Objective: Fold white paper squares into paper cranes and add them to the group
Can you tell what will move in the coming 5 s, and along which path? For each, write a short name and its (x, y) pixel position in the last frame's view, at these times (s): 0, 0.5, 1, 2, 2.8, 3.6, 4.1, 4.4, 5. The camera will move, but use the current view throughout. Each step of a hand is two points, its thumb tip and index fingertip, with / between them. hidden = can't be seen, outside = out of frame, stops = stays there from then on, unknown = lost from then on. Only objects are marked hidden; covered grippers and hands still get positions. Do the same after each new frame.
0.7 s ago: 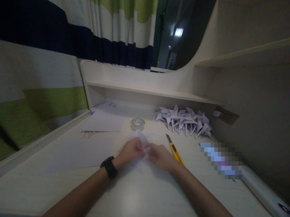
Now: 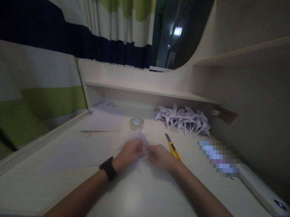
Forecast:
white paper pinwheel head: (142, 146) (142, 146) (142, 146) (142, 146) (142, 146) (138, 151) (139, 149) (140, 151) (143, 148)
left hand: (142, 153)/(142, 150) (141, 153)/(141, 152) (140, 152)/(141, 151) (141, 152)/(142, 151) (145, 155)/(144, 151) (135, 139)/(134, 135) (136, 135)/(138, 135) unknown
right hand: (149, 158)/(146, 157) (148, 159)/(146, 157) (146, 158)/(146, 156) (147, 155)/(148, 155) (146, 156)/(146, 155) (144, 156)/(142, 151) (147, 153)/(145, 151) (149, 152)/(146, 152) (150, 150)/(146, 150)

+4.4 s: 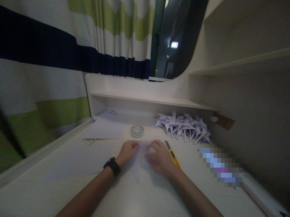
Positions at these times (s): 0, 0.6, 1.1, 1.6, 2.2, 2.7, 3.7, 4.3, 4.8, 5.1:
white paper pinwheel head: (140, 159) (143, 155) stops
right hand: (149, 160)/(145, 159) (150, 158)/(145, 157) (150, 159)/(146, 156) (150, 158)/(145, 156) (148, 159)/(147, 152) (147, 158)/(145, 153) (149, 159)/(148, 154) (149, 156)/(149, 152) (148, 156)/(147, 149) (148, 157)/(145, 149)

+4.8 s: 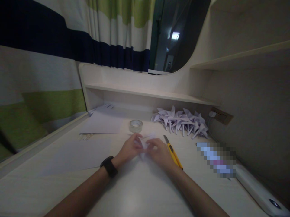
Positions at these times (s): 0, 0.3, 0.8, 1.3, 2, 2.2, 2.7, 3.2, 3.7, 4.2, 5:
white paper pinwheel head: (144, 147) (144, 148) (143, 155) (140, 156) (139, 158) (140, 158) (139, 157) (141, 154) (143, 151) stops
left hand: (146, 151)/(142, 138) (145, 151)/(141, 141) (152, 159)/(149, 153) (141, 142)/(142, 136) (141, 140)/(143, 139) (140, 138)/(142, 137) (139, 141)/(139, 145) (142, 138)/(142, 141) (142, 143)/(144, 139) (141, 145)/(145, 140) (145, 144)/(145, 141)
right hand: (147, 150)/(146, 144) (147, 151)/(144, 143) (147, 159)/(146, 155) (148, 160)/(146, 157) (147, 161)/(144, 158) (147, 159)/(145, 155) (145, 158)/(143, 156) (146, 155)/(144, 152) (147, 153)/(145, 150) (148, 152)/(146, 149) (147, 151)/(146, 147)

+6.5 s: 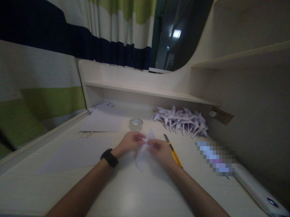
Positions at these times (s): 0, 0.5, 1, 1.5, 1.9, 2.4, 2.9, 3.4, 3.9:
left hand: (145, 143)/(145, 139) (145, 144)/(146, 139) (147, 143)/(147, 140) (147, 147)/(147, 141) (146, 147)/(147, 142) (140, 140)/(134, 150) (135, 159)/(135, 158) (134, 153)/(136, 152) (141, 144)/(140, 144)
right hand: (148, 148)/(148, 145) (148, 147)/(148, 144) (150, 146)/(149, 142) (148, 147)/(149, 143) (148, 147)/(149, 145) (149, 148)/(147, 148) (149, 149)/(148, 150) (150, 152)/(147, 153) (154, 141)/(151, 141)

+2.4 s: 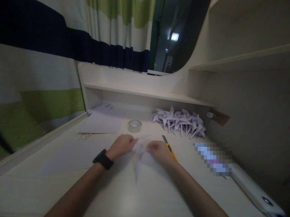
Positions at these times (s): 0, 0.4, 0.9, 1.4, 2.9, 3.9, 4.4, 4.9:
white paper pinwheel head: (140, 153) (140, 153) (141, 150) (143, 144) (146, 138) stops
left hand: (139, 141)/(133, 151) (134, 160)/(134, 159) (133, 155)/(135, 153) (140, 145)/(139, 145) (143, 142)/(147, 138) stops
right hand: (148, 149)/(146, 149) (147, 150)/(147, 151) (149, 153)/(146, 154) (153, 142)/(150, 142) stops

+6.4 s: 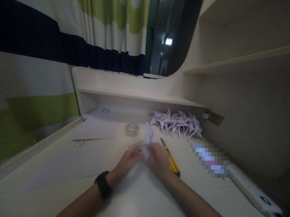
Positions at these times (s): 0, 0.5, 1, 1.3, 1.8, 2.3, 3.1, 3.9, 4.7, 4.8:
white paper pinwheel head: (146, 143) (144, 146) (148, 146) (150, 146) (158, 139) (157, 139) (150, 145) stops
rolled white paper stick: (136, 143) (136, 143) (136, 143) (136, 143) (138, 147) (139, 150) (138, 162) stops
left hand: (145, 155)/(148, 143) (144, 157)/(149, 150) (142, 154)/(145, 142) (139, 147)/(139, 143) (146, 139)/(144, 140) (146, 136)/(146, 136) (145, 146)/(148, 141) (146, 146)/(147, 140) (143, 145)/(145, 142) (144, 146)/(145, 142)
right hand: (153, 150)/(147, 148) (150, 147)/(147, 147) (151, 144)/(149, 145) (151, 143)/(149, 142) (159, 139)/(157, 137) (159, 138)/(157, 137) (153, 142)/(151, 144) (153, 143)/(150, 145) (152, 145)/(150, 147) (152, 145)/(150, 148)

